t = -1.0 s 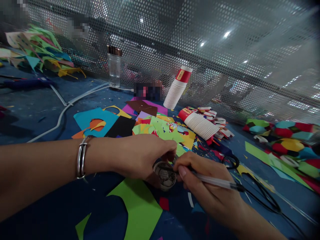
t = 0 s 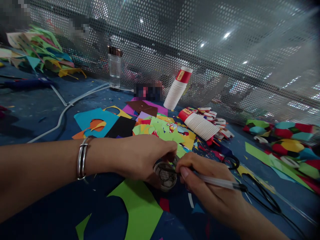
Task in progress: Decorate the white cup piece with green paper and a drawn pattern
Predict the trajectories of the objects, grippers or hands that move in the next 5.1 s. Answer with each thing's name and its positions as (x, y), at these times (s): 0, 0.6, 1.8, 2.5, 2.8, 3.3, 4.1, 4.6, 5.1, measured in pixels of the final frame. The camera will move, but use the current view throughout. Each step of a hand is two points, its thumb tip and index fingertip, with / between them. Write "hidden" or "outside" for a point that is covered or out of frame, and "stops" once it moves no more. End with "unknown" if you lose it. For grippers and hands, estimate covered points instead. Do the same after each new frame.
right hand: (182, 167)/(178, 179) (182, 167)/(178, 179) (183, 165)/(180, 176) (185, 165)/(181, 175) (186, 164)/(182, 174) (186, 163)/(183, 174) (185, 165)/(180, 176) (182, 168)/(179, 180) (184, 173)/(182, 185)

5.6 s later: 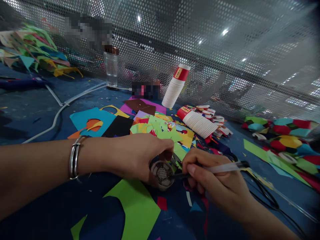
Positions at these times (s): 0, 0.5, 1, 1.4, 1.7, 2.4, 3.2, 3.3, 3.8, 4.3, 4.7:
white cup piece with drawn pattern: (162, 173) (163, 173) (164, 168) (175, 152) (176, 151) (177, 150) (177, 156) (177, 156) (177, 157) (178, 146) (182, 143)
clear pen with black cap: (213, 170) (208, 171) (238, 169) (229, 149) (210, 155) (210, 155) (215, 157) (215, 157) (215, 159) (220, 158) (222, 159)
left hand: (161, 190)/(168, 162) (159, 189)/(168, 161) (162, 182)/(176, 149) (163, 156)/(194, 138) (165, 155)/(194, 136) (173, 163)/(183, 132) (168, 163)/(189, 143) (167, 164)/(188, 144) (167, 169)/(187, 146) (179, 163)/(178, 130) (185, 163)/(191, 129)
right hand: (188, 164)/(187, 178) (184, 160)/(180, 172) (208, 150)/(198, 157) (209, 135)/(201, 135) (187, 143)/(187, 140) (184, 144)/(186, 142) (188, 144)/(188, 142) (187, 145)/(189, 143) (186, 147)/(189, 145) (190, 146)/(193, 144) (190, 145)/(195, 143)

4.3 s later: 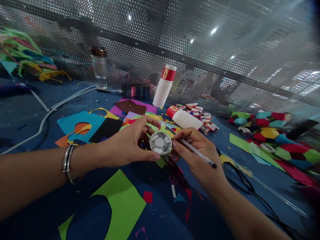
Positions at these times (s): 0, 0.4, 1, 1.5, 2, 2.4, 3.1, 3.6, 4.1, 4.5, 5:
white cup piece with drawn pattern: (161, 143) (163, 140) (158, 139) (157, 138) (157, 141) (157, 142) (157, 138) (157, 139) (157, 138) (157, 137) (152, 127)
clear pen with black cap: (197, 151) (197, 153) (197, 153) (196, 153) (193, 153) (193, 154) (195, 152) (196, 152) (196, 152) (197, 152) (205, 152)
left hand: (160, 158)/(160, 128) (164, 158)/(170, 128) (162, 156)/(165, 129) (160, 157)/(164, 129) (161, 160)/(164, 134) (162, 161)/(165, 135) (161, 156)/(164, 130) (160, 158)/(164, 132) (159, 158)/(164, 131) (159, 156)/(164, 129) (157, 135)/(154, 123)
right hand: (172, 142)/(175, 141) (171, 142)/(176, 140) (171, 142)/(174, 141) (170, 142)/(173, 143) (168, 144)/(171, 144) (167, 144)/(171, 145) (170, 142)/(174, 143) (169, 143)/(173, 144) (169, 142)/(174, 143) (169, 141)/(174, 142) (183, 130)/(173, 138)

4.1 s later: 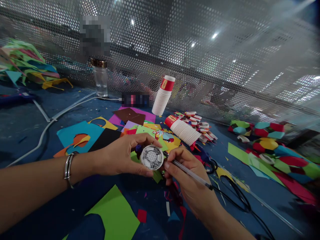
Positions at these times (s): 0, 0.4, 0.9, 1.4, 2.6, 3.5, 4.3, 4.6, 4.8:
white cup piece with drawn pattern: (151, 157) (152, 156) (148, 145) (154, 150) (158, 150) (161, 151) (160, 152) (156, 158) (146, 175)
clear pen with black cap: (190, 173) (190, 173) (198, 173) (178, 170) (181, 168) (188, 166) (188, 166) (184, 167) (174, 171)
left hand: (153, 178)/(159, 148) (153, 176)/(159, 146) (152, 153)/(150, 138) (155, 157)/(149, 141) (156, 158)/(151, 148) (159, 158)/(147, 153) (157, 159)/(147, 152) (152, 164)/(150, 153) (138, 168)/(138, 158)
right hand: (164, 161)/(169, 161) (164, 160)/(168, 160) (178, 149)/(168, 155) (165, 159)/(168, 173) (168, 161)/(171, 174) (170, 160)/(173, 177) (170, 161)/(172, 177) (165, 166)/(168, 182) (160, 174)/(165, 190)

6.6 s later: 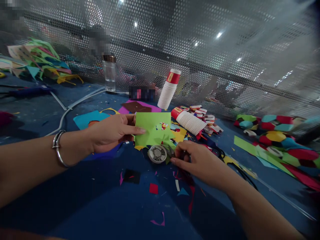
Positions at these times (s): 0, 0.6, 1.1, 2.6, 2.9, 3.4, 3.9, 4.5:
green paper sheet with cut-out hole: (152, 127) (153, 123) (149, 120) (165, 134) (165, 135) (166, 137) stops
dark red-handled scissors: (182, 163) (181, 157) (189, 147) (172, 137) (171, 139) (170, 143) (170, 147) (170, 147)
left hand: (150, 132)/(150, 125) (149, 126)/(153, 123) (149, 125)/(150, 123) (162, 141)/(168, 137) (163, 141)/(168, 137) (166, 145)/(168, 140) (166, 147)/(166, 144) (169, 152)/(167, 145)
right hand: (173, 159)/(177, 161) (181, 147)/(180, 152) (185, 139)/(185, 140) (169, 141)/(164, 140) (170, 141)/(164, 141) (169, 143)/(166, 147) (167, 145)/(164, 145) (166, 143)/(163, 143)

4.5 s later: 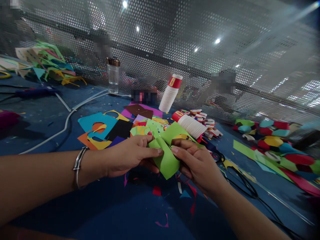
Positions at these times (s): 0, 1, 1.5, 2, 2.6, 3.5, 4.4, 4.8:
green paper sheet with cut-out hole: (170, 141) (173, 132) (184, 126) hidden hidden hidden hidden hidden
small green paper piece: hidden hidden (153, 132) (155, 133) (155, 133) (154, 130) (164, 144) (165, 147)
dark red-handled scissors: (174, 150) (182, 149) (180, 146) (180, 149) (181, 152) (156, 183) (160, 190) (160, 190)
left hand: (174, 154)/(171, 148) (157, 130)/(158, 127) (153, 129)/(156, 126) (157, 131)/(160, 129) (157, 131)/(162, 128) (155, 127)/(153, 127) (163, 149)/(166, 150) (167, 141)/(167, 154)
right hand: (170, 146)/(166, 146) (174, 138)/(179, 151) (175, 139)/(175, 144) (172, 140)/(170, 142) (174, 141)/(173, 144) (156, 177)/(155, 179) (170, 152)/(172, 154) (168, 152)/(175, 153)

